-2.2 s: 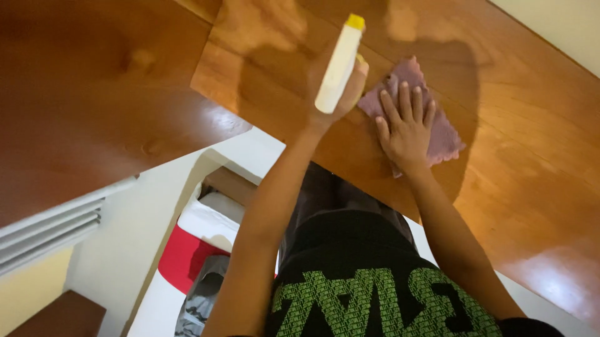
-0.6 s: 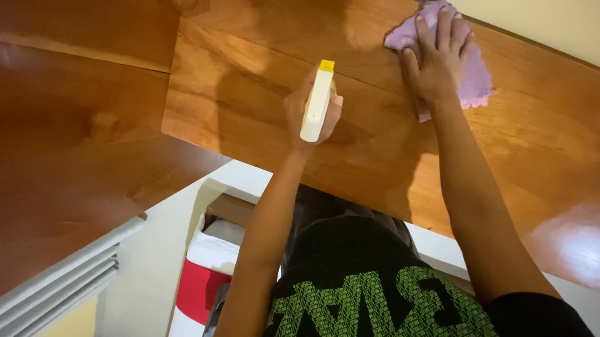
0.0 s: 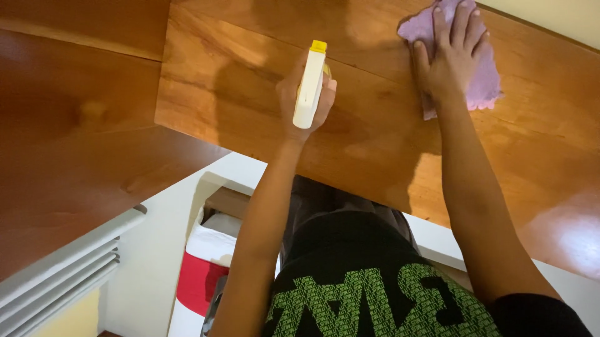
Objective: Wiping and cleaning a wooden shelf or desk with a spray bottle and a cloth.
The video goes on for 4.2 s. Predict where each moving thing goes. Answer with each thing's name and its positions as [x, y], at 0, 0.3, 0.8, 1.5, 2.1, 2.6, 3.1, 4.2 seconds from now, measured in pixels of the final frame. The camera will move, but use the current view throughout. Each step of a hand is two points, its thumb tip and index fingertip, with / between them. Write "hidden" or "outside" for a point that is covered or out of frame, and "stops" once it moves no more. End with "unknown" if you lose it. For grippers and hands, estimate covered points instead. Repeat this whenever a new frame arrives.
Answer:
white and yellow spray bottle: [310, 86] [312, 85] [317, 83] [316, 85] [316, 85] [323, 86] [261, 97] [261, 94]
purple cleaning cloth: [453, 56] [411, 96] [399, 56] [384, 82] [407, 77] [393, 87] [367, 112] [338, 111]
left hand: [331, 84]/[322, 59] [333, 82]/[314, 46] [339, 84]/[322, 49] [339, 83]/[319, 50] [335, 82]/[317, 51] [323, 79]/[311, 65] [278, 83]/[264, 68] [277, 79]/[261, 72]
right hand: [415, 43]/[438, 9] [375, 97]/[386, 65] [358, 45]/[369, 14] [346, 84]/[353, 53] [371, 71]/[379, 41] [358, 84]/[366, 55] [333, 114]/[335, 87] [305, 126]/[300, 100]

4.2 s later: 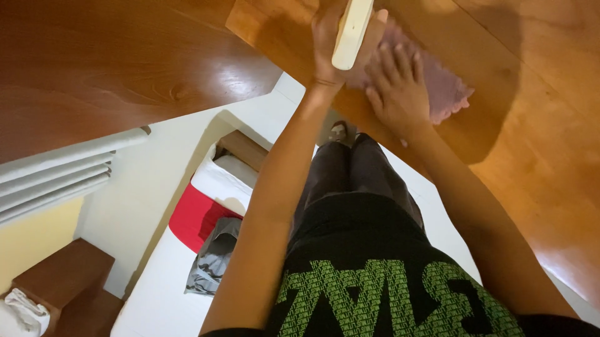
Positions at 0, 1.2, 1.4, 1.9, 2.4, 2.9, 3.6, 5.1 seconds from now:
white and yellow spray bottle: [353, 30] [359, 23] [359, 23] [360, 24] [362, 27] [356, 26] [362, 22] [448, 69]
purple cleaning cloth: [411, 80] [436, 82] [429, 70] [508, 89] [436, 51] [429, 62] [438, 62] [570, 67]
left hand: [380, 15]/outside [383, 17]/outside [382, 18]/outside [388, 17]/outside [390, 15]/outside [384, 12]/outside [391, 4]/outside [468, 71]/[482, 30]
right hand: [367, 88]/[369, 57] [397, 73]/[411, 40] [389, 63]/[400, 29] [482, 70]/[510, 40] [391, 32]/outside [388, 52]/[398, 18] [399, 50]/[408, 16] [539, 38]/[579, 8]

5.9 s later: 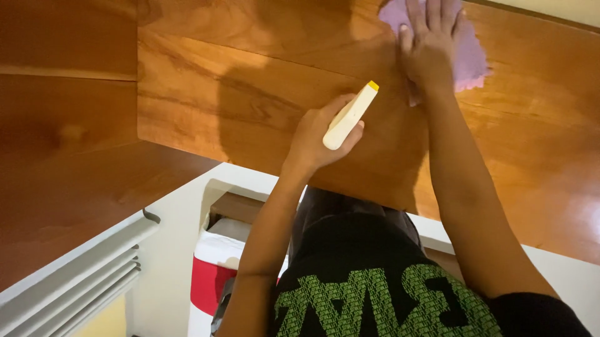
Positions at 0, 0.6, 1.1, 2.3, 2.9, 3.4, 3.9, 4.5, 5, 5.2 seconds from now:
white and yellow spray bottle: [349, 117] [326, 113] [281, 102] [276, 106] [283, 106] [281, 101] [280, 102] [278, 102] stops
purple cleaning cloth: [439, 45] [466, 73] [375, 70] [369, 90] [356, 69] [353, 42] [384, 72] [417, 88] [438, 104] [456, 79]
left hand: [357, 128]/[356, 101] [336, 124]/[335, 104] [299, 103]/[287, 71] [296, 100]/[279, 71] [301, 104]/[282, 71] [301, 97]/[281, 65] [300, 97]/[280, 64] [297, 94]/[281, 66] [293, 93]/[280, 61] [295, 95]/[281, 61]
right hand: [406, 26]/outside [436, 63]/[449, 32] [337, 72]/[337, 44] [328, 93]/[333, 62] [317, 75]/[318, 42] [315, 33]/[317, 2] [346, 68]/[361, 36] [383, 78]/[402, 45] [405, 91]/[433, 60] [424, 62]/[454, 28]

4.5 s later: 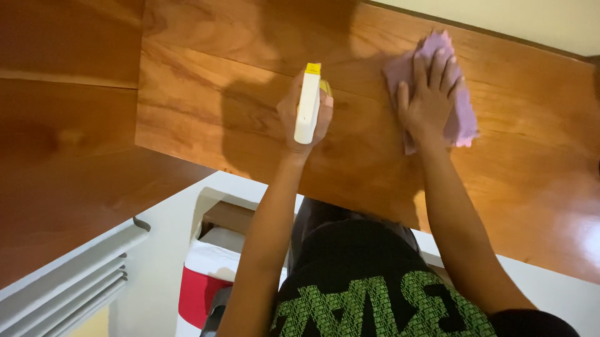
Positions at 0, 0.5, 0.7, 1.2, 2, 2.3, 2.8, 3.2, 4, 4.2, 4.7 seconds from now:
purple cleaning cloth: [434, 94] [454, 109] [470, 86] [483, 107] [479, 101] [441, 88] [417, 76] [402, 90] [379, 124] [380, 121] [380, 113]
right hand: [401, 84]/[419, 53] [422, 97]/[448, 68] [440, 69]/[468, 39] [460, 87]/[496, 62] [446, 89]/[473, 59] [401, 89]/[414, 61] [366, 75]/[388, 38] [358, 97]/[374, 61] [341, 128]/[348, 100] [342, 120]/[350, 92] [342, 114]/[349, 85]

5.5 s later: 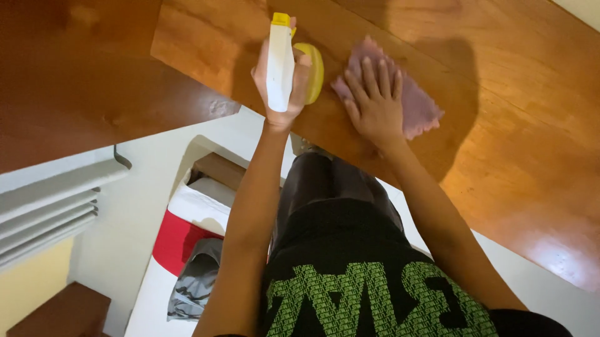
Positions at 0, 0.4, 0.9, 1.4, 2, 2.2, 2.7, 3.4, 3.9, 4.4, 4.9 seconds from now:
white and yellow spray bottle: [284, 65] [285, 60] [311, 57] [307, 61] [293, 64] [281, 67] [283, 64] [272, 70] [358, 134] [371, 128] [337, 105]
purple cleaning cloth: [387, 95] [449, 79] [383, 72] [364, 111] [348, 106] [353, 78] [357, 89] [405, 121] [451, 130] [468, 123] [456, 105]
left hand: [300, 58]/[292, 24] [303, 53]/[291, 22] [331, 65]/[312, 35] [323, 68]/[300, 39] [305, 70]/[289, 51] [299, 66]/[281, 49] [307, 81]/[293, 49] [290, 75]/[287, 51] [357, 149]/[363, 131] [378, 143]/[383, 125] [359, 87]/[351, 95]
right hand: [348, 97]/[352, 68] [413, 72]/[430, 41] [337, 68]/[346, 36] [321, 106]/[329, 76] [305, 94]/[315, 63] [318, 56]/[322, 29] [320, 75]/[331, 48] [379, 109]/[390, 87] [432, 111]/[448, 91] [447, 99]/[464, 76] [425, 75]/[430, 74]

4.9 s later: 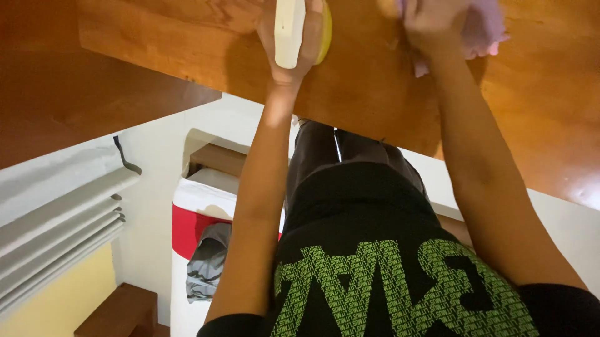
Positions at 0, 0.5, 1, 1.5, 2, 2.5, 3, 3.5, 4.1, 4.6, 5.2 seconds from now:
white and yellow spray bottle: [292, 28] [292, 6] [291, 6] [298, 7] outside outside outside outside outside outside [318, 41]
purple cleaning cloth: [455, 23] [419, 42] [453, 29] outside outside [517, 1] [533, 31] outside outside [476, 27] [412, 56]
left hand: outside/[306, 12] [314, 1]/outside outside outside outside outside outside outside outside outside [344, 31]/outside
right hand: outside [377, 47]/[378, 13] [410, 20]/outside outside outside outside [497, 12]/outside outside outside [429, 24]/outside [362, 78]/[360, 42]

